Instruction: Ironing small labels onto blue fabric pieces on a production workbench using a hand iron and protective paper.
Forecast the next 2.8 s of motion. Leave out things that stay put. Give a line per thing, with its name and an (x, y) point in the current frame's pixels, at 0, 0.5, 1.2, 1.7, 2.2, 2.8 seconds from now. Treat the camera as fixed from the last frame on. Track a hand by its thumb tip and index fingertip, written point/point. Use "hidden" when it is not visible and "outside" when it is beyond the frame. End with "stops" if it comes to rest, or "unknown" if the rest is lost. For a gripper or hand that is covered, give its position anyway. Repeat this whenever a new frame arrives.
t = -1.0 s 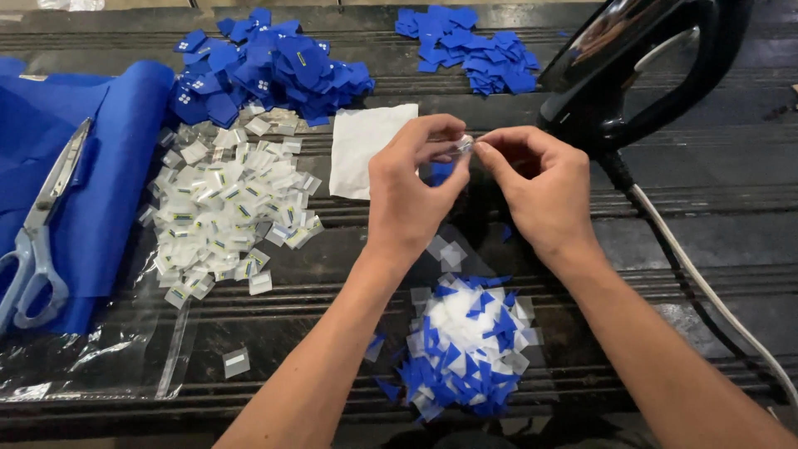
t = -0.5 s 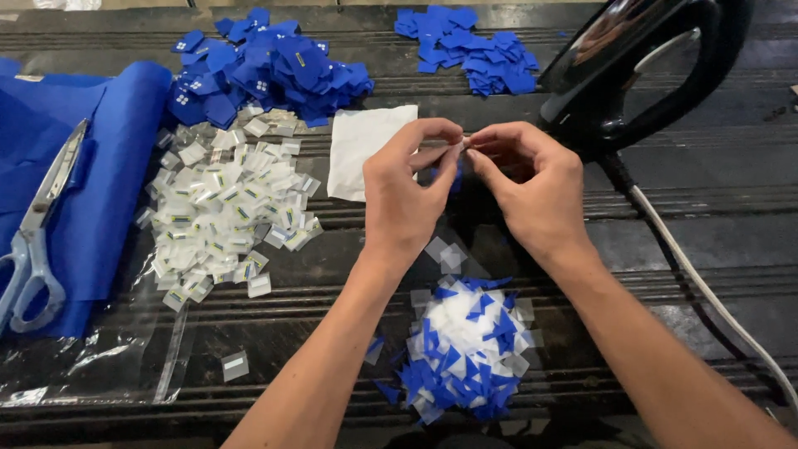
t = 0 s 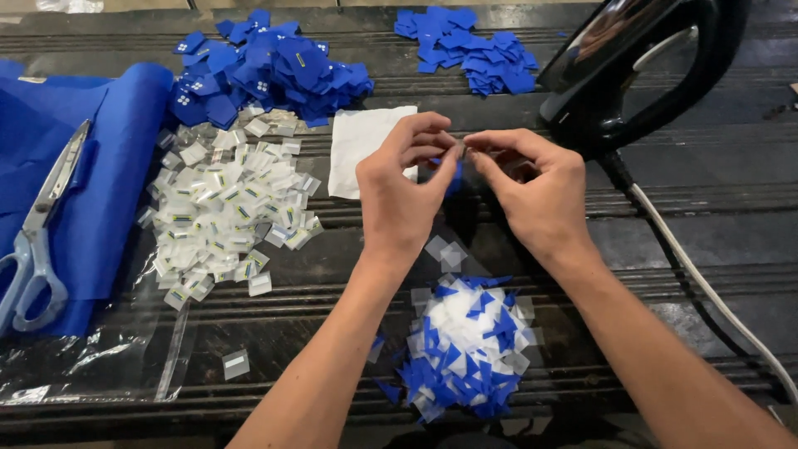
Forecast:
small clear printed label: (460, 147) (456, 154) (463, 149) (447, 169) stops
translucent label backing film: hidden (451, 151) (427, 163) (368, 345) stops
left hand: (457, 148)/(448, 120) (448, 149)/(443, 123) (443, 145)/(441, 124) (438, 193)/(436, 161) (440, 198)/(436, 165) (439, 189)/(434, 163)
right hand: (469, 153)/(465, 134) (458, 164)/(459, 144) (464, 160)/(472, 142) (449, 179)/(453, 125) (448, 186)/(446, 139) (446, 181)/(447, 141)

